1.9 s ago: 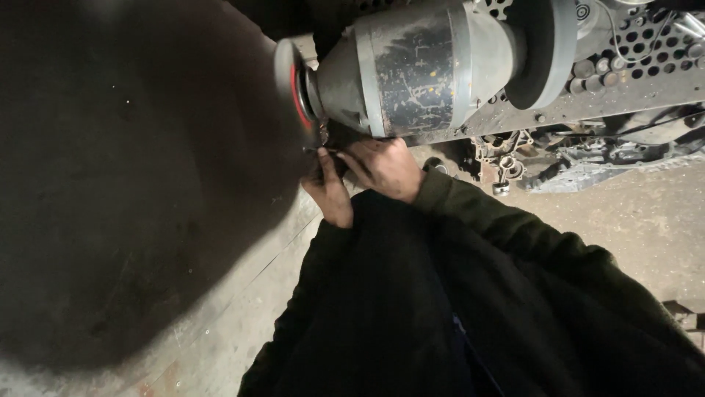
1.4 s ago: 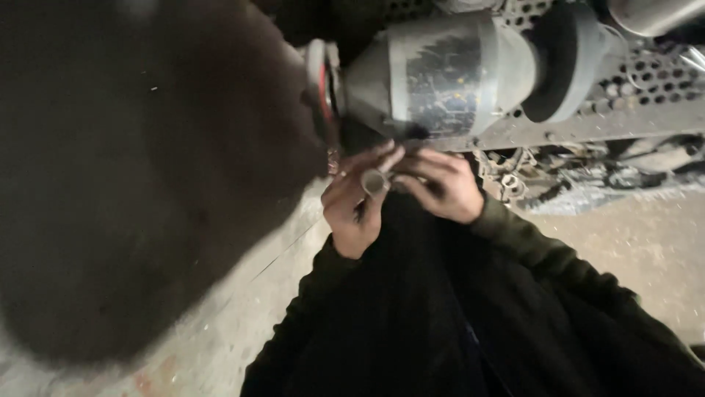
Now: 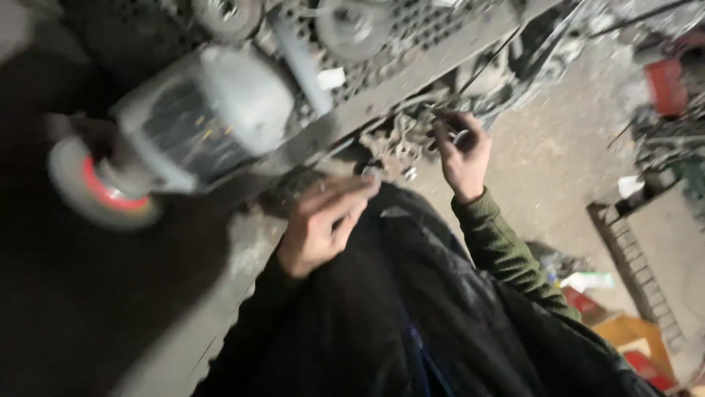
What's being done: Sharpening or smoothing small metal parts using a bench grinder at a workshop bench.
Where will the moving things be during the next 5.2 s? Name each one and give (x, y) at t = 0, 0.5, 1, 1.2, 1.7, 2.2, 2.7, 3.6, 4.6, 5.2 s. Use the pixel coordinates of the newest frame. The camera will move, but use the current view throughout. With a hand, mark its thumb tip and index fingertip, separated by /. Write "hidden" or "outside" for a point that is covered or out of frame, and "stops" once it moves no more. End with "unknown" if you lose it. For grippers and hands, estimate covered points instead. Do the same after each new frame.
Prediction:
metal engine valve: (458, 136) (460, 40) (454, 56) (434, 55) hidden hidden hidden hidden hidden hidden
metal engine valve: hidden hidden hidden hidden hidden (390, 168) (294, 209) (207, 201) (205, 208) (202, 200)
left hand: (359, 204)/(370, 188) (340, 215)/(349, 199) (332, 220)/(340, 202) (333, 221)/(341, 203) (334, 223)/(340, 205) (341, 205)/(345, 182) (286, 218)/(287, 203) (205, 205)/(221, 194) (205, 210)/(209, 201) (206, 206)/(218, 200)
right hand: (435, 133)/(431, 124) (443, 35)/(445, 29) (460, 50)/(465, 50) (422, 58)/(425, 49) (422, 13)/(434, 2) (380, 161)/(379, 160) (305, 223)/(292, 213) (224, 221)/(223, 218) (213, 218)/(218, 215) (214, 205)/(212, 194)

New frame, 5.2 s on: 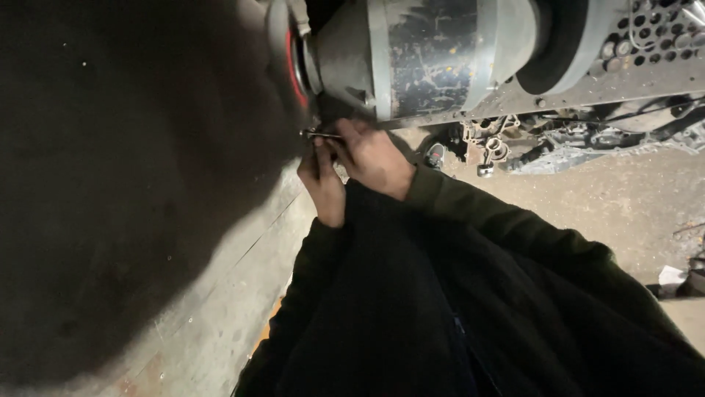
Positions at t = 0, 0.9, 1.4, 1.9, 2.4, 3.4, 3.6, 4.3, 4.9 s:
metal engine valve: (322, 135) (318, 139) (312, 143) (308, 142) (309, 141) (306, 143) (308, 146) (319, 147) (325, 150)
left hand: (319, 142)/(329, 141) (313, 145)/(326, 137) (310, 148)/(319, 141) (311, 146)/(319, 130) (316, 144)/(325, 136) (320, 147)/(332, 147) (321, 148)/(335, 149) (320, 148)/(330, 134) (327, 145)/(336, 138)
right hand: (335, 145)/(337, 134) (327, 153)/(330, 147) (329, 156)/(339, 148) (330, 152)/(342, 149) (334, 151)/(341, 143) (339, 158)/(340, 146) (344, 167)/(339, 145) (342, 156)/(349, 152) (358, 150)/(358, 151)

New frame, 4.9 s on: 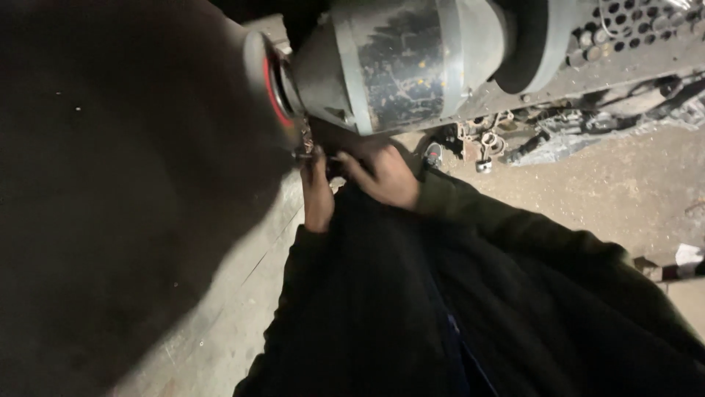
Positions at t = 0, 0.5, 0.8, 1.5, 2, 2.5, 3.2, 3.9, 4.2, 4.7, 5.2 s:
metal engine valve: (312, 157) (321, 152) (327, 156) (345, 154) (349, 170) (307, 155) (495, 192) (651, 80) (626, 76) (580, 116) (580, 85)
left hand: (315, 151)/(324, 142) (323, 151)/(334, 143) (321, 152)/(342, 145) (335, 154)/(341, 150) (342, 166)/(338, 153) (300, 142)/(312, 134) (419, 202)/(410, 174) (414, 193)/(415, 176) (406, 193)/(407, 178) (402, 193)/(403, 178) (400, 194)/(402, 181)
right hand: (343, 155)/(344, 156) (334, 184)/(328, 172) (333, 174)/(329, 164) (342, 165)/(338, 158) (350, 177)/(346, 164) (314, 168)/(319, 161) (432, 194)/(435, 168) (587, 71)/(592, 60) (573, 69)/(574, 65) (545, 103)/(554, 84) (548, 82)/(554, 58)

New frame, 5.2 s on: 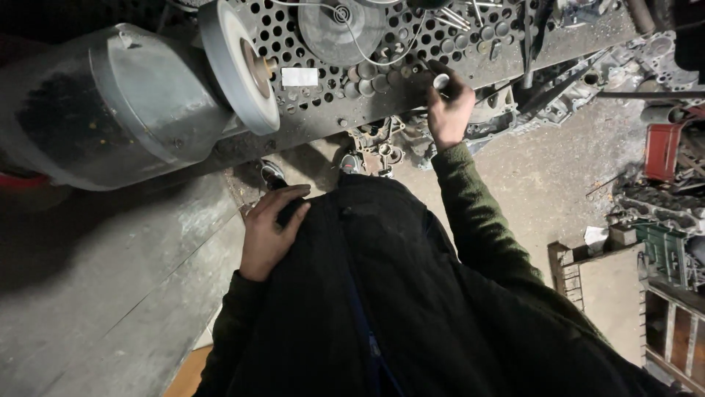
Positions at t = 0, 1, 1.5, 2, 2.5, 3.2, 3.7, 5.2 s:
metal engine valve: (441, 82) (444, 46) (444, 46) hidden hidden hidden hidden hidden
metal engine valve: hidden hidden (372, 168) (289, 193) (198, 184) (202, 180) (186, 174) (171, 160)
left hand: (306, 205)/(306, 191) (310, 205)/(309, 190) (337, 194)/(341, 177) (279, 206)/(281, 189) (187, 195)/(195, 186) (195, 181)/(187, 179) (176, 180)/(179, 173) (175, 184)/(156, 160)
right hand: (433, 84)/(435, 62) outside/(503, 1) (373, 179)/(363, 169) (299, 204)/(284, 191) (213, 212)/(207, 198) (212, 194)/(210, 188) (200, 198)/(196, 192) (183, 154)/(184, 160)

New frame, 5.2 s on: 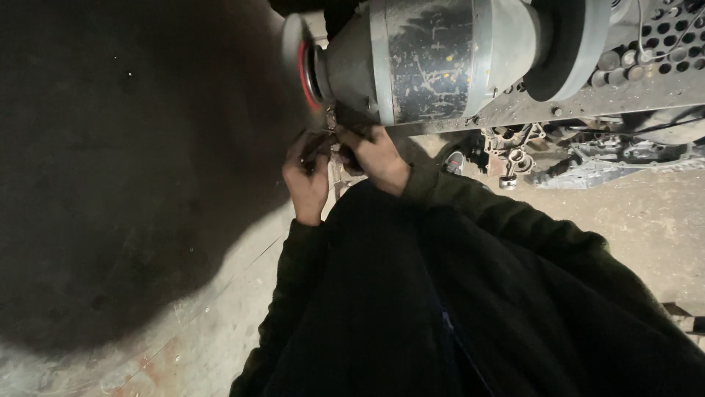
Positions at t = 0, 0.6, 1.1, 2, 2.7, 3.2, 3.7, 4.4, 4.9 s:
left hand: (319, 155)/(311, 131) (318, 144)/(315, 132) (308, 144)/(306, 138) (318, 143)/(311, 133) (315, 142)/(309, 135) (312, 140)/(305, 132) (313, 141)/(303, 130) (316, 139)/(309, 130) (323, 141)/(318, 136)
right hand: (337, 131)/(334, 136) (350, 126)/(343, 141) (347, 137)/(343, 153) (350, 132)/(350, 147) (348, 136)/(344, 153) (344, 135)/(345, 158) (338, 136)/(341, 154) (342, 137)/(345, 146) (352, 132)/(349, 142)

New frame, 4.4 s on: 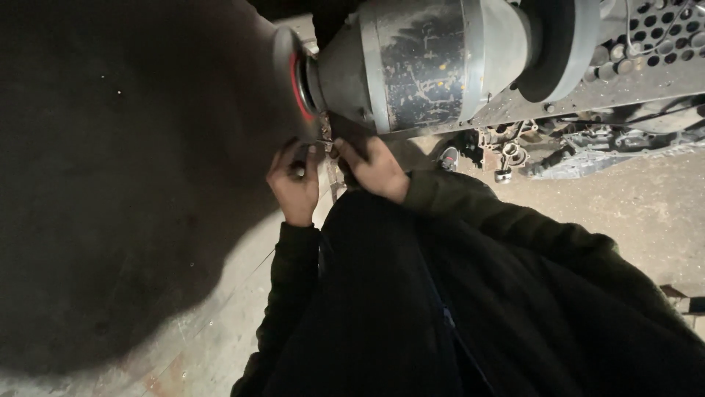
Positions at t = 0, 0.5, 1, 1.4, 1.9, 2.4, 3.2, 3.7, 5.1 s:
metal engine valve: (317, 143) (323, 143) (316, 150) (316, 143) (325, 139) (326, 147) (330, 159) (329, 154) (434, 204)
left hand: (310, 148)/(303, 139) (317, 149)/(313, 145) (303, 152)/(296, 146) (306, 151)/(299, 141) (321, 149)/(322, 145) (316, 149)/(332, 147) (320, 153)/(334, 145) (325, 152)/(334, 148) (444, 208)/(441, 199)
right hand: (337, 145)/(340, 153) (346, 139)/(344, 149) (334, 165)/(335, 153) (333, 147)/(336, 159) (342, 135)/(342, 152) (334, 158)/(335, 151) (345, 188)/(335, 175) (333, 175)/(326, 161) (433, 204)/(420, 188)

